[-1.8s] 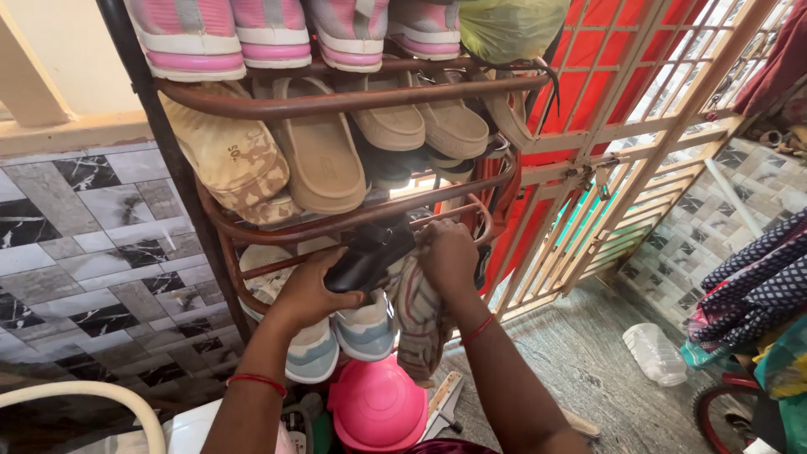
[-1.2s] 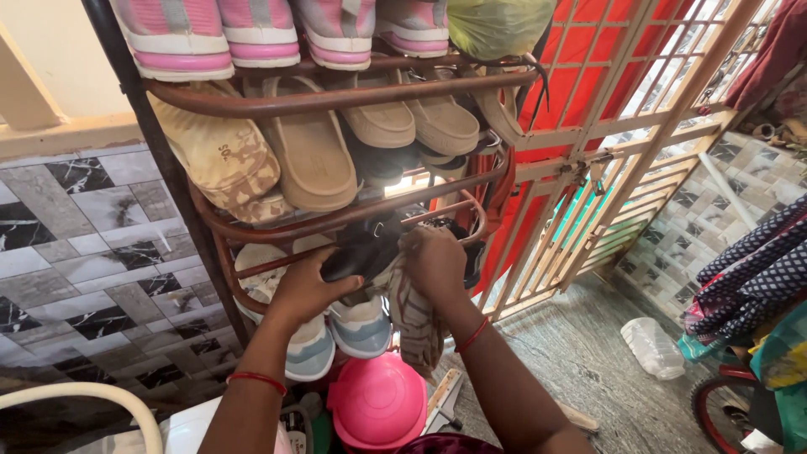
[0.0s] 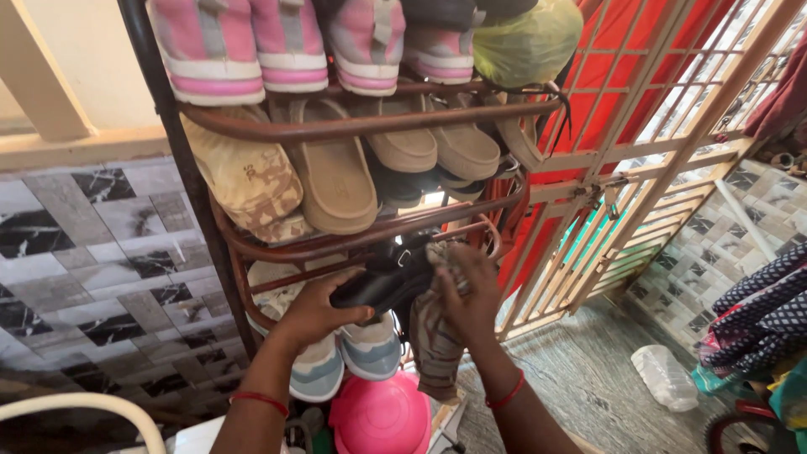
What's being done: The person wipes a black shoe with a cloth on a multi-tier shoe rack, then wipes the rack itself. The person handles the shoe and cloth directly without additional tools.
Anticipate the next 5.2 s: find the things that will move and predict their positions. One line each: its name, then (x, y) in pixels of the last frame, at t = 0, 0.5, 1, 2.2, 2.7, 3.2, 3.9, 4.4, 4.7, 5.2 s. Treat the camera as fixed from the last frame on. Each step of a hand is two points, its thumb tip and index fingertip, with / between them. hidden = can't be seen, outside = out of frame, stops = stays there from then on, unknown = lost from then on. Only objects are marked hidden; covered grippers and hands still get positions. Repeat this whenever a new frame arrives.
black buckled shoe: (382, 280) (382, 275) (380, 271) (371, 281) (361, 277) (345, 273) (355, 269) (349, 270) (355, 266) (362, 262)
striped beige cloth: (436, 330) (418, 335) (413, 333) (409, 346) (407, 343) (415, 333) (415, 337) (410, 342) (416, 342) (418, 339)
left hand: (369, 316)/(364, 272) (371, 321)/(363, 270) (371, 317)/(360, 266) (347, 270)/(347, 272) (327, 267)/(353, 260) (327, 269)/(344, 252) (324, 273)/(355, 258) (316, 275)/(359, 255) (319, 269)/(356, 259) (327, 266)/(359, 258)
right hand: (442, 271)/(450, 248) (403, 306)/(394, 285) (403, 308)/(407, 280) (407, 324)/(396, 276) (402, 307)/(389, 273) (381, 329)/(378, 295) (387, 297)/(386, 278) (365, 336)/(362, 326) (389, 311)/(382, 299) (396, 305)/(389, 285)

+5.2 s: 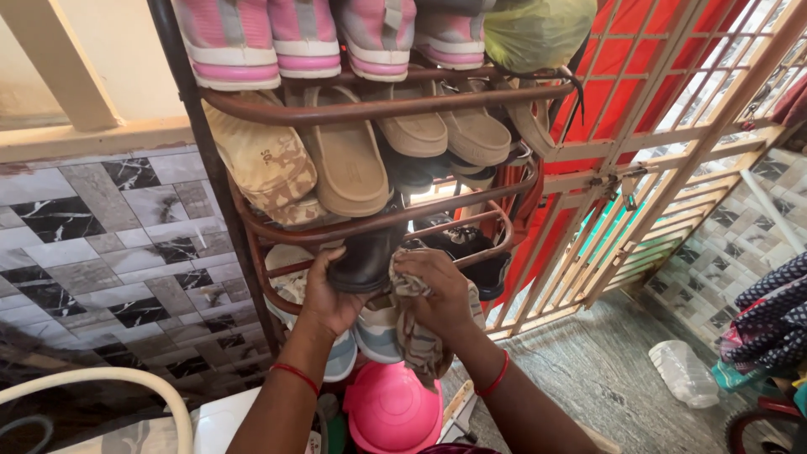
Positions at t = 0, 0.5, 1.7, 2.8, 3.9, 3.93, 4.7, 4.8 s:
black buckled shoe: (372, 246) (372, 256) (363, 242) (354, 253) (350, 256) (350, 257) (358, 257) (360, 251)
striped beige cloth: (425, 319) (430, 314) (432, 308) (407, 314) (410, 314) (412, 315) (416, 310) (420, 306)
left hand: (338, 248)/(369, 243) (353, 250)/(362, 240) (341, 245)/(354, 236) (320, 246)/(346, 240) (318, 241)/(348, 239) (319, 241)/(348, 238) (327, 236)/(351, 234) (321, 236)/(347, 243)
right hand: (404, 286)/(398, 267) (386, 320)/(374, 306) (364, 292)/(345, 271) (374, 312)/(370, 272) (360, 288)/(348, 264) (364, 285)/(353, 260) (394, 333)/(372, 324) (382, 324)/(360, 312)

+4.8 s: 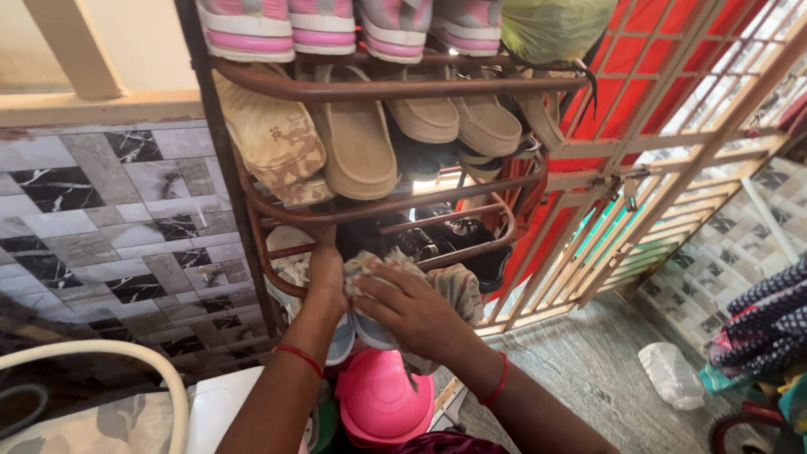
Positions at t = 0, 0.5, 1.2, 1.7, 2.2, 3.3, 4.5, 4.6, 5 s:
black buckled shoe: (362, 238) (365, 247) (367, 242) (361, 255) (358, 250) (371, 268) (382, 278) (382, 277) (388, 279)
striped beige cloth: (422, 296) (422, 296) (407, 306) (424, 313) (420, 310) (419, 312) (422, 322) (427, 319) (431, 316)
left hand: (324, 220)/(349, 229) (330, 222)/(352, 224) (337, 223)/(353, 218) (322, 226)/(347, 225) (330, 230)/(357, 231) (369, 245)/(383, 251) (375, 262)/(386, 245) (377, 262)/(384, 242) (385, 266)/(395, 245)
right hand: (383, 313)/(362, 299) (405, 321)/(389, 311) (379, 299)/(370, 288) (405, 293)/(410, 264) (397, 251)/(394, 232) (414, 294)/(390, 281) (413, 297)/(401, 287) (420, 272)/(411, 264) (375, 358)/(396, 337)

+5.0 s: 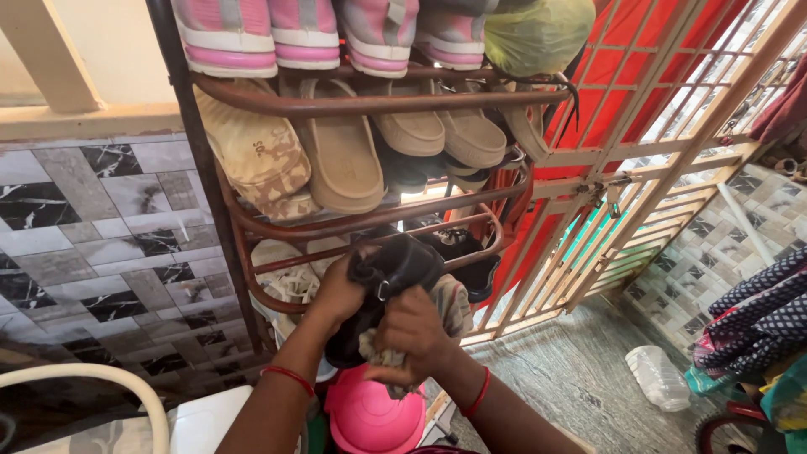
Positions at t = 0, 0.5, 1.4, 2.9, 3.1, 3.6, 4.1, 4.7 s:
striped beige cloth: (422, 325) (423, 315) (431, 338) (435, 343) (422, 337) (432, 331) stops
left hand: (374, 276)/(384, 255) (366, 266)/(367, 245) (370, 268)/(372, 243) (362, 270)/(365, 240) (371, 263)/(371, 239) (376, 270)/(383, 248) stops
right hand: (366, 370)/(387, 348) (407, 251)/(418, 244) (404, 286)/(411, 268) (415, 287)/(410, 277) (410, 291)/(402, 282) (419, 291)/(413, 288) (425, 283)/(422, 284) (414, 293)/(411, 297)

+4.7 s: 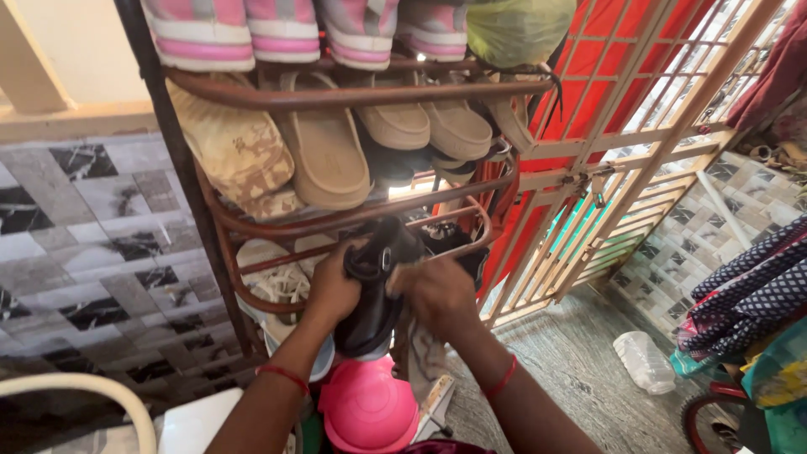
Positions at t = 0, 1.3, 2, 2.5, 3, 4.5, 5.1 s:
striped beige cloth: (424, 330) (420, 330) (419, 321) (423, 313) (425, 320) (429, 316) (442, 319)
right hand: (404, 288)/(401, 292) (413, 282)/(406, 282) (413, 282)/(404, 279) (404, 301)/(397, 306) (424, 263)/(423, 257) (389, 312)/(392, 307) (492, 264)/(490, 262)

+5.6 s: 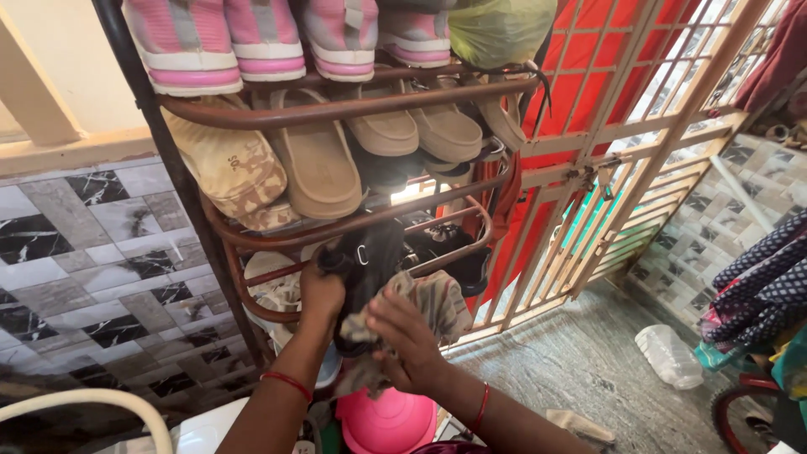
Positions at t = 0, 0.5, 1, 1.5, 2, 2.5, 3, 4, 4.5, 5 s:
black buckled shoe: (364, 277) (370, 292) (368, 304) (370, 296) (386, 288) (377, 276) (372, 267) (354, 270) stops
striped beige cloth: (411, 319) (409, 322) (431, 315) (418, 336) (407, 362) (438, 345) (440, 311) (415, 319) (429, 309) (423, 328)
left hand: (345, 265)/(342, 242) (361, 273)/(368, 249) (366, 278)/(368, 263) (355, 275)/(357, 250) (366, 265)/(363, 243) (365, 277)/(359, 240) (350, 270)/(342, 234) (368, 300)/(339, 288) (367, 301)/(342, 287) (369, 308)/(348, 276)
right hand: (373, 351)/(371, 318) (408, 285)/(395, 280) (442, 256)/(429, 247) (402, 284)/(386, 283) (386, 329)/(363, 330) (431, 300)/(416, 316) (473, 241)/(456, 238) (394, 261)/(388, 241) (415, 323)/(394, 308) (386, 296)/(385, 263)

